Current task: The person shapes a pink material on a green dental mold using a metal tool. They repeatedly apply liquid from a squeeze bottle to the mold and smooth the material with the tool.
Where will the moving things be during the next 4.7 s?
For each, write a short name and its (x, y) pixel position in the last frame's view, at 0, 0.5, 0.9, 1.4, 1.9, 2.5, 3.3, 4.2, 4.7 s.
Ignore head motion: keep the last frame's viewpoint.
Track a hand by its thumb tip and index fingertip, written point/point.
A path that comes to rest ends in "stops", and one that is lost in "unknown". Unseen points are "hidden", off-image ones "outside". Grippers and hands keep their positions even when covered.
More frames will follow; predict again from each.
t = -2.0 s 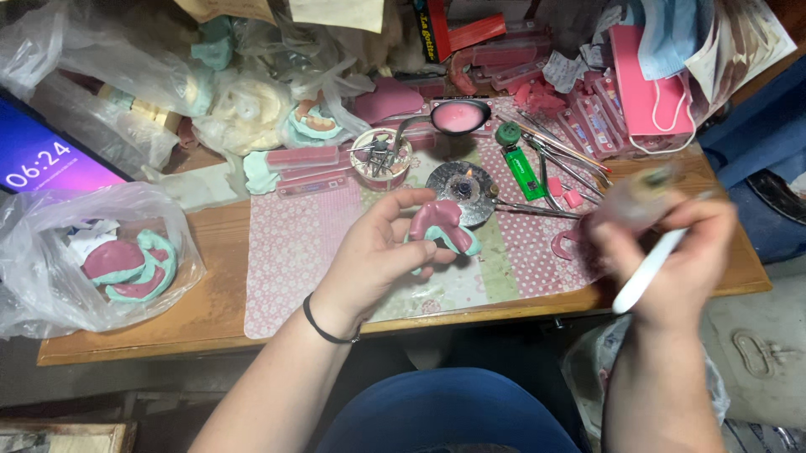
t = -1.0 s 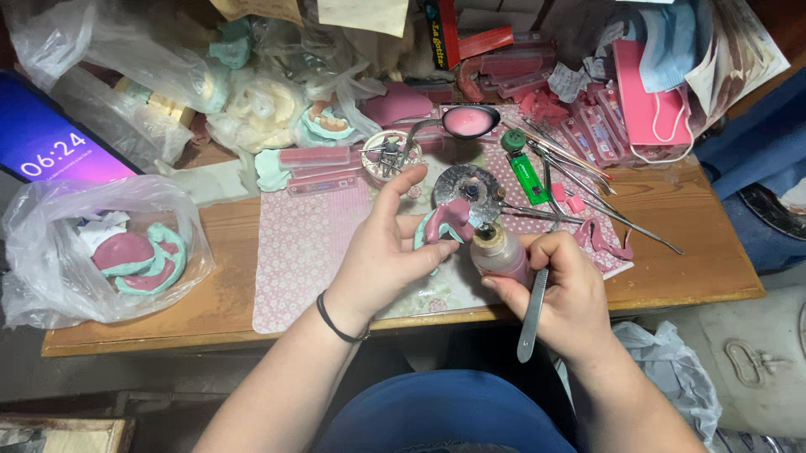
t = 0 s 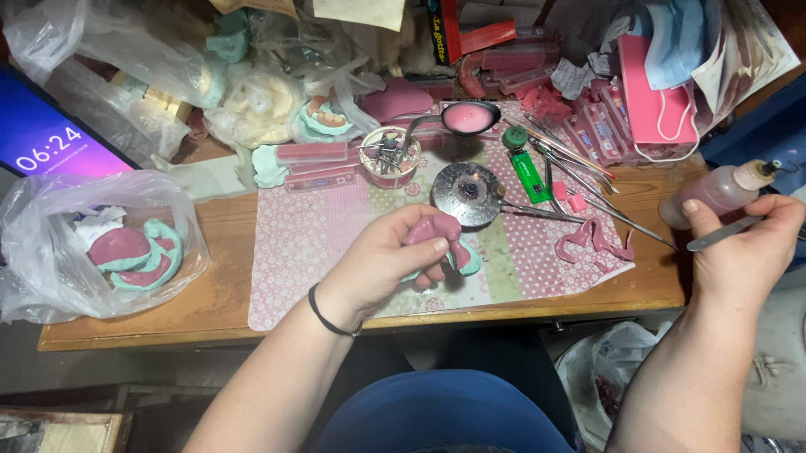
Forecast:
metal scalpel: (738, 226) (614, 290) (511, 289) (498, 292) (499, 291) (503, 296) (517, 290) (532, 288) (533, 290)
right hand: (690, 206)/(752, 209) (585, 254)/(564, 246) (461, 262)/(473, 259) (454, 259)/(465, 268) (456, 259)/(470, 273) (462, 263)/(476, 277) (475, 268)/(490, 277) (484, 270)/(506, 278) (482, 270)/(502, 278)

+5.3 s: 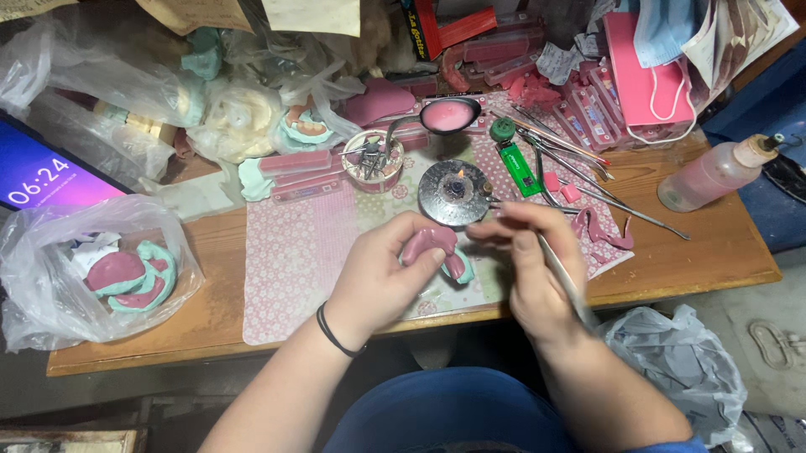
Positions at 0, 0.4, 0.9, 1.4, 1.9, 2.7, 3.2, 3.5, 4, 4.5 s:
green dental mold with pink wax: (437, 252) (430, 253) (443, 260) (446, 267) (436, 257) (433, 257) (436, 260) (442, 262) (444, 268) (434, 260)
metal scalpel: (559, 273) (490, 271) (519, 277) (533, 271) (528, 266) (515, 272) (505, 278) (611, 249) (714, 263) (732, 278)
pink wax offcut: hidden hidden hidden hidden (449, 244) (447, 246) (451, 254) (535, 204) (642, 218) (666, 234)
left hand: (447, 255)/(450, 237) (439, 254)/(445, 238) (452, 259)/(459, 246) (452, 264)/(458, 252) (450, 257)/(457, 241) (442, 253)/(448, 237) (438, 260)/(444, 246) (440, 260)/(445, 245) (445, 267)/(451, 249) (436, 261)/(440, 242)
right hand: (507, 234)/(500, 228) (443, 249)/(480, 270) (457, 253)/(508, 273) (464, 252)/(517, 261) (456, 250)/(508, 255) (450, 258)/(495, 265) (457, 260)/(492, 277) (538, 215)/(597, 237) (657, 218)/(705, 240) (684, 240)/(725, 260)

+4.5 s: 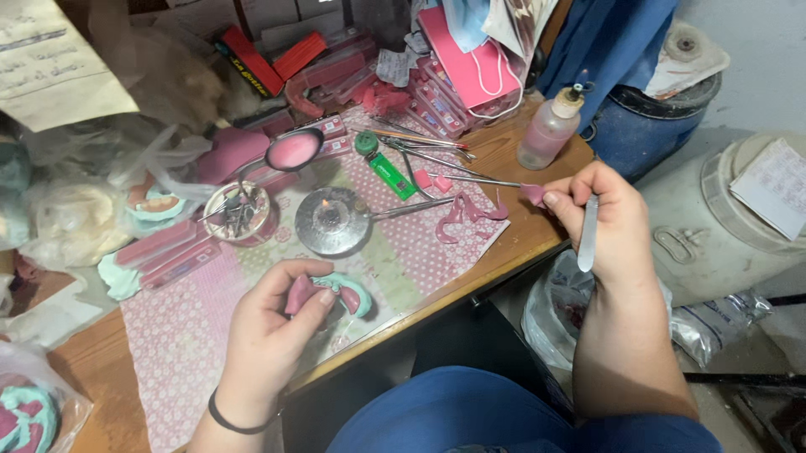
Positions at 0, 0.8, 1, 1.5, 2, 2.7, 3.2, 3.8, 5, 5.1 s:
green dental mold with pink wax: (329, 296) (340, 288) (332, 293) (319, 302) (302, 295) (287, 286) (296, 271) (305, 271) (308, 282) (314, 283)
translucent squeeze bottle with nozzle: (550, 128) (550, 128) (554, 128) (548, 152) (459, 220) (419, 241) (418, 242) (356, 282) (482, 178) (524, 138)
metal scalpel: (591, 216) (628, 171) (588, 149) (579, 182) (502, 237) (462, 259) (461, 261) (406, 294) (522, 207) (555, 174)
pink wax offcut: (533, 194) (515, 217) stops
left hand: (331, 296)/(330, 275) (336, 295)/(317, 264) (330, 293)/(317, 278) (330, 296)/(304, 270) (312, 289)/(286, 269) (296, 276)/(251, 233) (315, 272)/(297, 238) (300, 288)/(287, 232) (320, 279)/(308, 240) (317, 279)/(313, 250)
right hand: (546, 195)/(580, 203) (593, 134)/(628, 104) (544, 143)/(594, 129) (532, 168)/(585, 158) (456, 250)/(500, 221) (421, 272)/(464, 245) (418, 274)/(461, 247) (360, 308)/(400, 285) (466, 199)/(518, 193) (506, 166)/(558, 153)

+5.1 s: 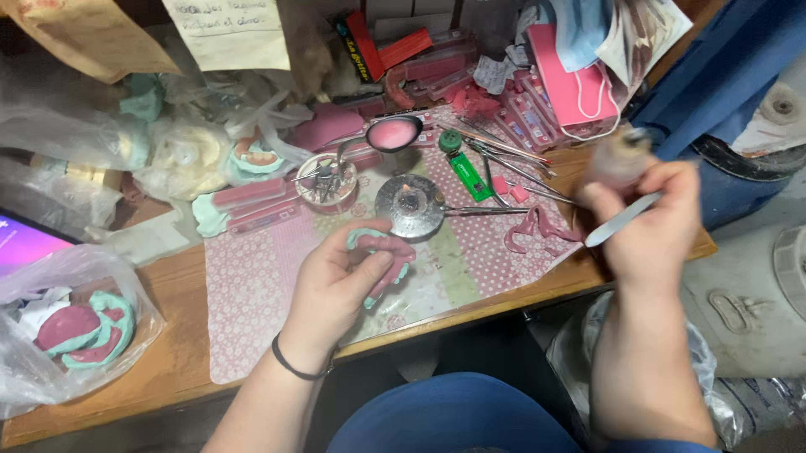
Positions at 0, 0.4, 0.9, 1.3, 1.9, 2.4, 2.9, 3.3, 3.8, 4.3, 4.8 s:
green dental mold with pink wax: (383, 259) (389, 260) (389, 252) (388, 250) (388, 249) (391, 253) (390, 254) (392, 260) stops
translucent squeeze bottle with nozzle: (613, 166) (630, 164) stops
metal scalpel: (637, 208) (658, 192) (530, 262) (479, 282) (462, 294) (466, 296) (473, 294) (479, 292) (477, 288) (479, 290) (482, 293)
left hand: (386, 256)/(388, 229) (390, 257)/(391, 234) (391, 252)/(390, 229) (393, 256)/(386, 225) (390, 255)/(383, 224) (374, 259)/(385, 225) (391, 259)/(388, 229) (403, 261)/(404, 235) stops
right hand: (585, 189)/(646, 187) (609, 182)/(663, 179) (511, 249)/(498, 223) (425, 269)/(431, 255) (411, 275)/(430, 280) (412, 273)/(429, 281) (416, 276)/(433, 284) (422, 275)/(441, 282) (427, 277)/(443, 281) (427, 279)/(446, 285) (431, 277)/(450, 286)

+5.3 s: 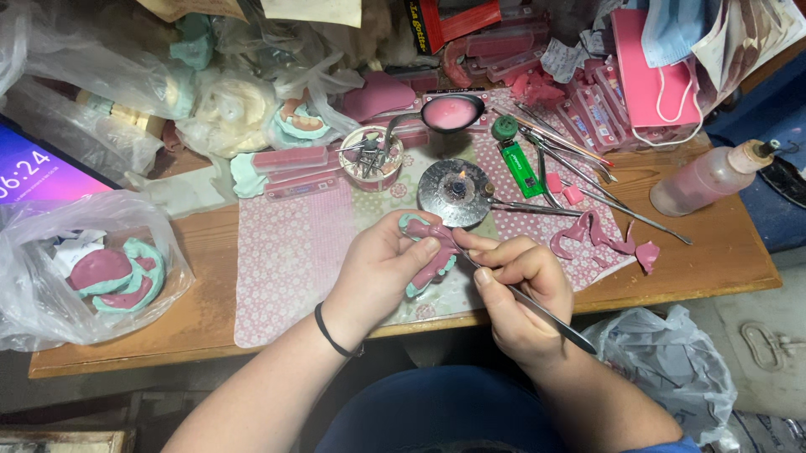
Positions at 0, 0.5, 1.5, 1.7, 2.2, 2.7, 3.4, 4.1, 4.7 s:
green dental mold with pink wax: (428, 249) (428, 250) (442, 251) (439, 248) (437, 246) (428, 249) (416, 258) stops
metal scalpel: (525, 298) (543, 294) (516, 297) (514, 296) (513, 296) (598, 275) (759, 298) (717, 293) outside
thin pink wax strip: hidden hidden hidden hidden hidden (517, 218) (653, 234) (625, 251) (623, 245)
left hand: (439, 243)/(440, 223) (437, 244)/(440, 222) (445, 260)/(448, 230) (443, 259)/(446, 230) (440, 254)/(439, 224) (428, 249)/(432, 219) (430, 259)/(426, 221) (426, 259)/(418, 221) (429, 260)/(416, 233)
right hand: (473, 270)/(495, 284) (493, 266)/(516, 277) (456, 264)/(498, 270) (453, 261)/(499, 271) (450, 257)/(493, 270) (525, 223)/(585, 243) (687, 239)/(750, 256) (661, 236)/(706, 258) outside

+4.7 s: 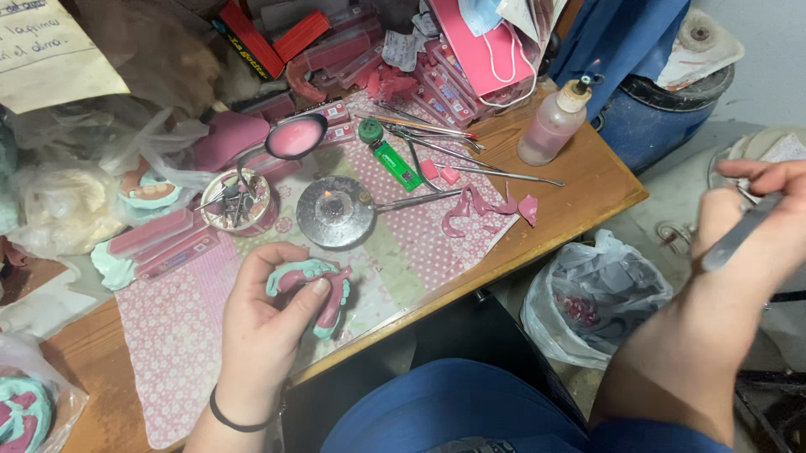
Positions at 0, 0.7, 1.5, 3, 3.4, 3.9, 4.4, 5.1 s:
green dental mold with pink wax: (311, 291) (320, 283) (307, 291) (342, 296) (346, 291) (358, 294) (357, 295) (338, 272)
translucent squeeze bottle with nozzle: (552, 125) (557, 122) (390, 283) (569, 123) (540, 133) stops
metal scalpel: (756, 218) (588, 151) (453, 302) (611, 145) (617, 170) (438, 306) (479, 299) (402, 333)
left hand: (324, 285)/(302, 263) (320, 276)/(322, 245) (291, 302)/(284, 244) (335, 305)/(350, 264) (347, 288)/(344, 268) (368, 298)/(366, 260) (354, 302)/(358, 270) (340, 272)/(345, 246)
right hand: (722, 201)/(754, 189) (538, 139)/(591, 127) (405, 310)/(442, 275) (564, 130)/(617, 123) (584, 133)/(628, 142) (381, 296)/(416, 290) (448, 277)/(416, 234) (349, 312)/(350, 300)

